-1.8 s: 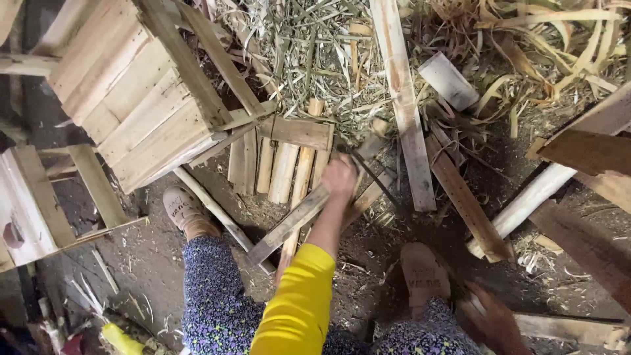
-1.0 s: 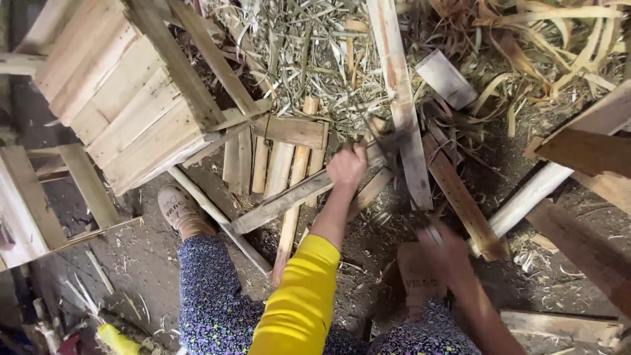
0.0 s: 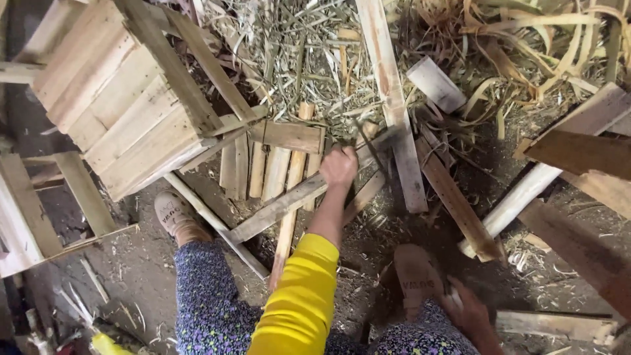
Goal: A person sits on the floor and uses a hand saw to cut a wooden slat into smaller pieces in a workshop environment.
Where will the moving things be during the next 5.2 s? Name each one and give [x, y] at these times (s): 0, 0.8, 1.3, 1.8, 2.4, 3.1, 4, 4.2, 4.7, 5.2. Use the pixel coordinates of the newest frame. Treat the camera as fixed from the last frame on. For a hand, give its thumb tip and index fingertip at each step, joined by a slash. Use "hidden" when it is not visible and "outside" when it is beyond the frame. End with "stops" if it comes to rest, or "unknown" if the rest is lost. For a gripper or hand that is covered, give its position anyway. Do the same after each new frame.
hand saw: [404, 207] [390, 190] [367, 147] [375, 175] [387, 181] [394, 200] [382, 176] [389, 189] [354, 152] [358, 150]
grey wooden slat: [311, 187] [305, 196] [312, 193] [307, 194] [303, 200] [309, 208] [308, 191] [312, 183] stops
left hand: [345, 149]/[343, 156] [326, 148]/[326, 154] [349, 154]/[347, 163] [328, 150]/[330, 157] [354, 178]/[337, 151] [355, 175]/[352, 176] [347, 152]/[343, 154] [340, 179]/[342, 155] [350, 163]/[344, 151] [348, 168]/[349, 157]
right hand: [443, 301]/[452, 279] [439, 267]/[444, 248] [397, 223]/[405, 209] [428, 258]/[433, 238] [442, 266]/[442, 251] [438, 280]/[443, 258] [426, 242]/[435, 227] [427, 262]/[435, 241] [396, 219]/[403, 201] [394, 214]/[396, 198]

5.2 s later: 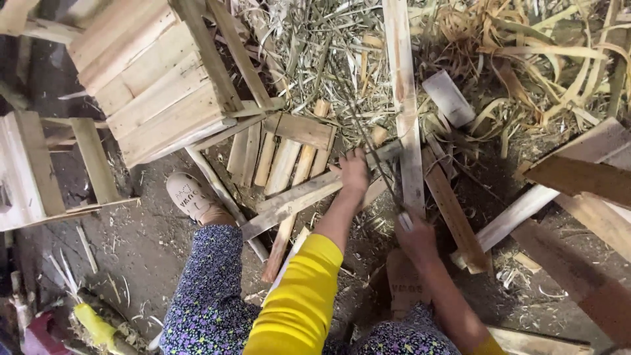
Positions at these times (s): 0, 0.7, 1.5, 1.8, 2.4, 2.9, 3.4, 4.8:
hand saw: [373, 153] [382, 175] [407, 220] [369, 157] [410, 222] [423, 232] [383, 180] [391, 231]
left hand: [360, 169]/[363, 159] [354, 168]/[353, 149] [356, 160]/[355, 148] [353, 169]/[355, 151] [353, 162]/[349, 150] [352, 160]/[350, 152] [358, 166]/[355, 155] [349, 147]/[343, 149]
right hand: [398, 220]/[403, 205] [413, 253]/[417, 232] [443, 315]/[450, 295] [401, 234]/[409, 216] [451, 316]/[458, 295] [476, 318]/[470, 303] [407, 256]/[417, 236] [426, 317]/[435, 292]

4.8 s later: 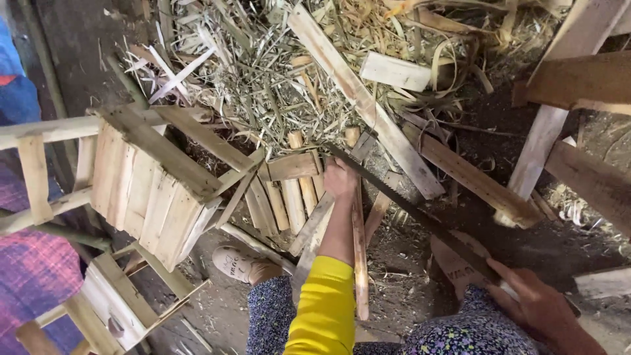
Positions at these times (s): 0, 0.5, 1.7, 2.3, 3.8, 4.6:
hand saw: [419, 217] [430, 223] [365, 171] [363, 166] [399, 203] [359, 163]
right hand: [494, 294]/[494, 262] [505, 307]/[505, 272] [426, 229]/[428, 208] [423, 229]/[423, 204] [467, 274]/[467, 244] [426, 231]/[430, 206]

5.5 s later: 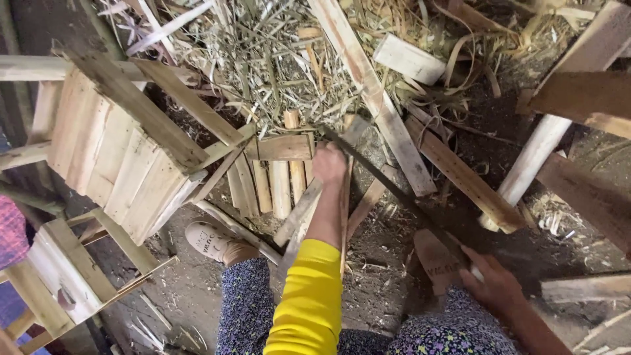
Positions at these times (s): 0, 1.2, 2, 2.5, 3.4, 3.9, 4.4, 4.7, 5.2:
hand saw: [402, 197] [405, 190] [407, 196] [405, 193] [355, 147] [378, 170] [416, 204] [364, 158] [348, 147]
left hand: [327, 144]/[332, 150] [339, 155]/[342, 164] [341, 154]/[340, 159] [339, 154]/[340, 159] [340, 157]/[342, 162] stops
right hand: [464, 275]/[466, 249] [479, 267]/[476, 241] [466, 272]/[468, 250] [467, 280]/[468, 264] [409, 216]/[411, 201] [436, 243]/[439, 221] [479, 284]/[471, 269] [423, 229]/[429, 208] [406, 214]/[410, 194]

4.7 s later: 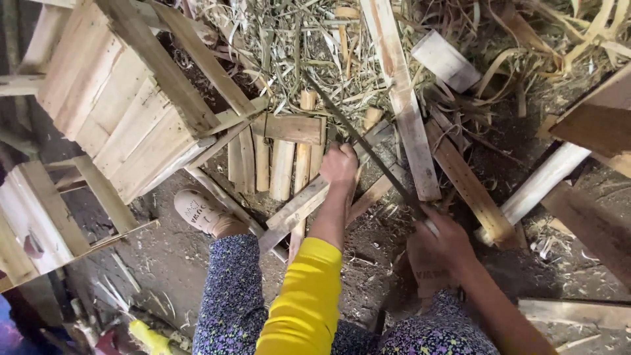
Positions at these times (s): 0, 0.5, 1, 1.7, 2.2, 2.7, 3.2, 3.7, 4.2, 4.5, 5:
hand saw: [370, 153] [356, 140] [365, 145] [366, 156] [373, 154] [397, 183] [416, 208] [421, 211] [387, 169] [397, 180] [420, 211]
right hand: [419, 232]/[427, 211] [406, 214]/[411, 195] [410, 221]/[416, 204] [423, 235]/[426, 213] [425, 229]/[435, 214] [445, 261]/[450, 242] [469, 290]/[470, 271] [474, 303]/[478, 277] [438, 250]/[443, 231] [446, 260]/[450, 238] [472, 299]/[476, 274]

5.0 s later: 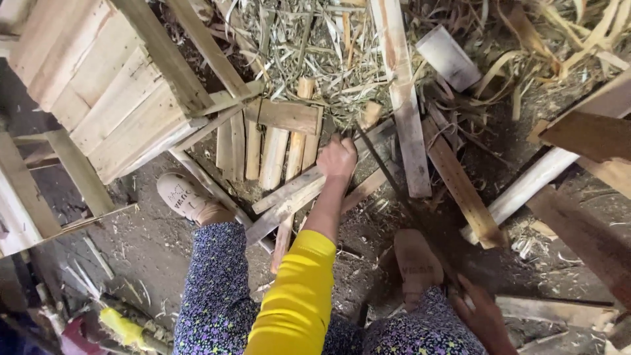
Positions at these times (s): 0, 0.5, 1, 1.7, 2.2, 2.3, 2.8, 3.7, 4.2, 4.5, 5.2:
hand saw: [409, 209] [409, 210] [383, 164] [421, 197] [460, 151] [454, 123] [437, 138] [467, 171] [422, 162] [417, 171] [394, 181]
grey wooden slat: [314, 175] [314, 174] [314, 175] [319, 171] [313, 166] [313, 166] [313, 166] [317, 184] [322, 167] [319, 170] [322, 185]
orange-brown wooden stick: hidden hidden hidden hidden [336, 208] [331, 212] [334, 219] [350, 197] stops
left hand: [342, 142]/[340, 145] [345, 140]/[344, 145] [343, 141]/[342, 146] [352, 138]/[351, 142] [337, 211]/[327, 205] [345, 218]/[334, 210] [344, 255]/[341, 242] [348, 175]/[333, 150] [355, 157]/[346, 146] [358, 156]/[343, 148] [366, 141]/[355, 161]
right hand: [453, 297]/[458, 274] [451, 296]/[456, 273] [412, 227]/[416, 210] [454, 284]/[455, 267] [493, 265]/[498, 249] [491, 251]/[496, 236] [490, 221]/[495, 216] [508, 281]/[504, 270] [473, 254]/[471, 237] [454, 251]/[454, 232] [442, 259]/[448, 235]

